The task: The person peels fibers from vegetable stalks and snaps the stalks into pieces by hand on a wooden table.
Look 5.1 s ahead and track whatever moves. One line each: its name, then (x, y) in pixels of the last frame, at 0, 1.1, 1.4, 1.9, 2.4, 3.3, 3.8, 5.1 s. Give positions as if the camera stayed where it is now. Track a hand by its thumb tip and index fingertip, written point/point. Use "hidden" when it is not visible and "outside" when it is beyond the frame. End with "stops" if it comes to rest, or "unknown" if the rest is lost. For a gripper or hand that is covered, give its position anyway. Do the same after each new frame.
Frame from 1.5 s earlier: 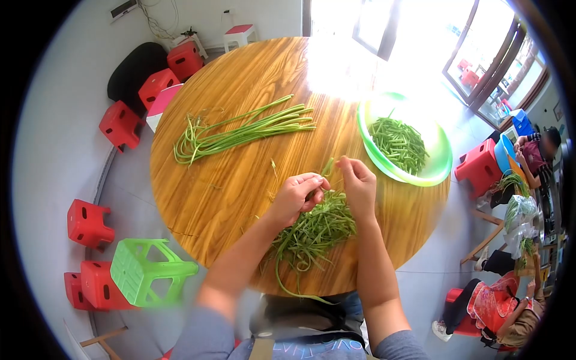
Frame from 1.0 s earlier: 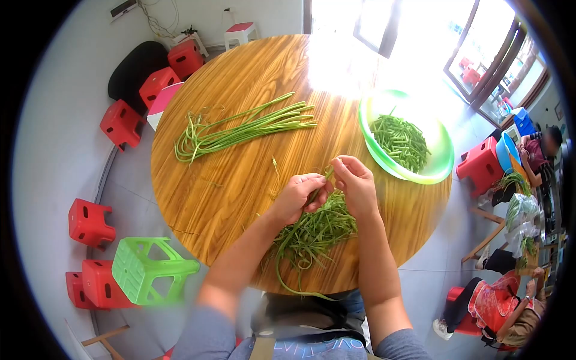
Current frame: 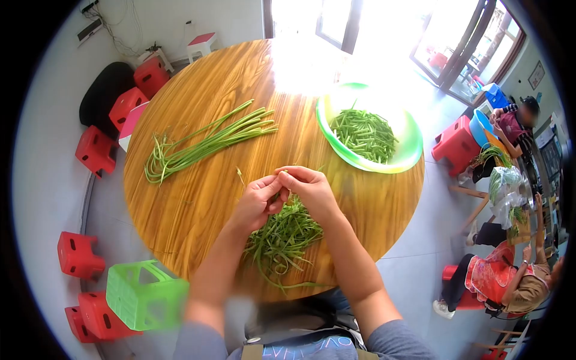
green vegetable stalk: (278, 186) (284, 186) (282, 183) (261, 176) (283, 181) (251, 175) (285, 181) (259, 172)
left hand: (278, 176)/(290, 180) (283, 182)/(290, 191) (280, 181)/(284, 193) (255, 169)/(267, 174) (280, 177)/(290, 185) (244, 162)/(258, 163) (280, 179)/(291, 184) (254, 164)/(267, 165)
right hand: (285, 174)/(278, 175) (300, 162)/(291, 161) (291, 172)/(287, 167) (288, 179)/(289, 176) (290, 166)/(286, 169) (276, 202)/(275, 195) (292, 168)/(284, 169) (281, 184)/(283, 181)

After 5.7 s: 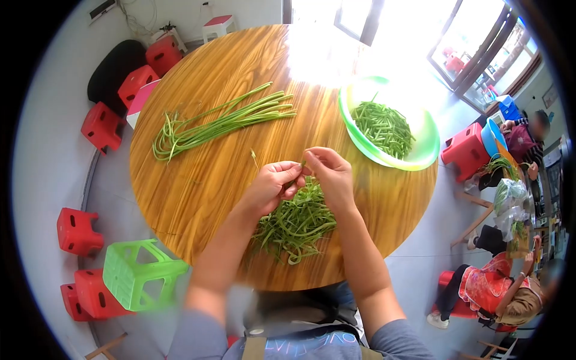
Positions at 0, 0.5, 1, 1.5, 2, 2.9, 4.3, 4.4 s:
green vegetable stalk: (299, 173) (270, 166) (295, 172) (269, 164) (296, 173) (286, 182) (297, 172) (287, 171)
left hand: (299, 166)/(308, 172) (265, 145)/(276, 144) (295, 165)/(306, 170) (267, 144)/(280, 148) (292, 160)/(305, 175) (284, 161)/(285, 174) (291, 161)/(298, 166) (283, 157)/(290, 159)
right hand: (309, 155)/(307, 154) (298, 196)/(299, 196) (309, 157)/(310, 149) (300, 212)/(300, 207) (310, 156)/(301, 158) (299, 178)/(301, 175) (308, 164)/(309, 158) (298, 171)/(298, 165)

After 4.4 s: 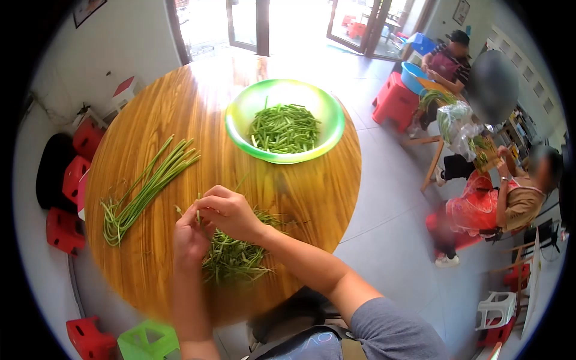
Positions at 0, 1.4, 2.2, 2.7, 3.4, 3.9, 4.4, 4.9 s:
green vegetable stalk: (198, 214) (177, 198) (183, 194) (198, 200) (195, 209) (191, 201) (209, 206) (187, 205)
left hand: (192, 203)/(199, 202) (176, 206)/(183, 191) (182, 202)/(187, 188) (196, 207)/(203, 195) (195, 206)/(205, 208) (190, 202)/(198, 197) (210, 212)/(218, 205) (182, 200)/(193, 198)
right hand: (204, 212)/(200, 206) (212, 248)/(204, 243) (209, 230)/(203, 224) (212, 185)/(206, 183) (200, 211)/(194, 205) (235, 156)/(228, 156) (209, 195)/(210, 194) (201, 217)/(203, 216)

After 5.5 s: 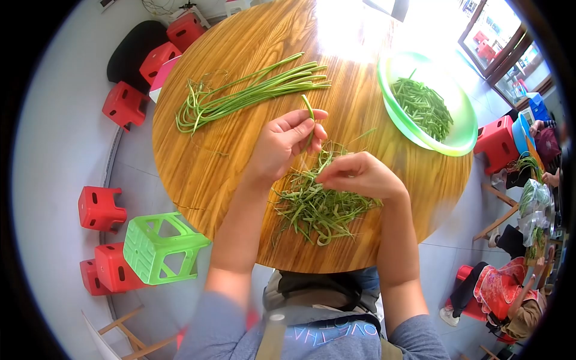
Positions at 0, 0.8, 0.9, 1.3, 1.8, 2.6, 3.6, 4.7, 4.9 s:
green vegetable stalk: (311, 120) (342, 145) (336, 141) (326, 133) (308, 124) (334, 142) (300, 121) (341, 143) (327, 137)
left hand: (308, 120)/(322, 115) (339, 151)/(343, 161) (332, 144)/(337, 155) (322, 134)/(329, 147) (306, 114)/(323, 110) (335, 134)/(342, 147) (294, 109)/(312, 106) (337, 143)/(341, 155) (331, 136)/(336, 150)
right hand: (327, 180)/(324, 178) (354, 130)/(349, 127) (347, 132)/(346, 127) (340, 137)/(343, 130) (356, 130)/(353, 129) (351, 130)/(354, 128) (329, 166)/(329, 165) (352, 129)/(345, 131) (332, 141)/(334, 136)

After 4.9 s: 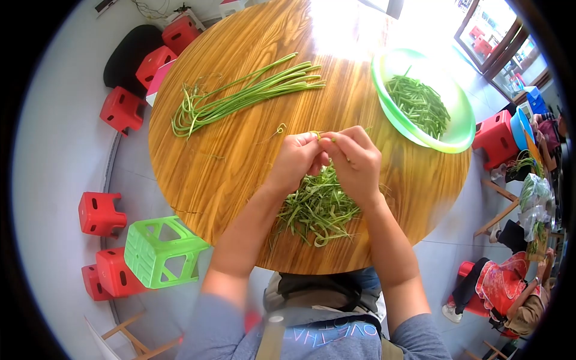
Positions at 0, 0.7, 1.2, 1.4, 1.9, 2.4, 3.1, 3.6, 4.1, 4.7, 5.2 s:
green vegetable stalk: (320, 138) (319, 127) (326, 136) (336, 137) (329, 130) (302, 117) (316, 130) (320, 138) (332, 135) (338, 134) hidden
left hand: (325, 137)/(330, 151) (315, 119)/(330, 125) (326, 135)/(335, 138) (332, 142)/(342, 143) (325, 130)/(335, 141) (295, 115)/(311, 121) (311, 122)/(322, 142) (315, 134)/(319, 151) (334, 141)/(327, 153) (334, 140)/(330, 140) (326, 164)/(319, 160)
right hand: (326, 142)/(327, 137) (350, 127)/(337, 136) (416, 113)/(403, 106) (355, 124)/(347, 125) (333, 136)/(337, 131) (321, 174)/(318, 167) (335, 136)/(333, 118) (336, 145)/(331, 136) (336, 136)/(337, 129) (348, 128)/(340, 120) (415, 114)/(423, 104)

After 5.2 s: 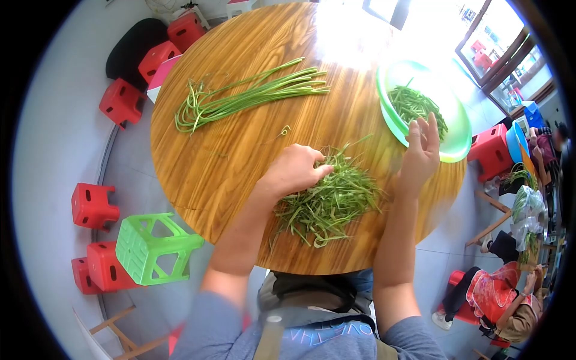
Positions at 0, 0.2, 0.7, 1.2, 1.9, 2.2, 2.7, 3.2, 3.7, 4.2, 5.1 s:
short green stalk piece: hidden hidden hidden (427, 118) (421, 111) (348, 140) (357, 137) hidden hidden hidden hidden
left hand: (330, 167)/(322, 163) (324, 146)/(321, 145) (315, 140)/(313, 140) (307, 133)/(304, 130) (356, 171)/(355, 161) (338, 137)/(335, 135) (335, 140)/(338, 145) (342, 160)/(344, 153) (272, 97)/(274, 94) (290, 97)/(290, 90) (305, 87)/(300, 85)
right hand: (417, 123)/(425, 114) (399, 124)/(402, 116) (349, 139)/(349, 129) (428, 118)/(434, 118) (416, 109)/(420, 107) (351, 145)/(355, 137) (358, 140)/(359, 134) (444, 117)/(452, 111) (361, 141)/(362, 138) stops

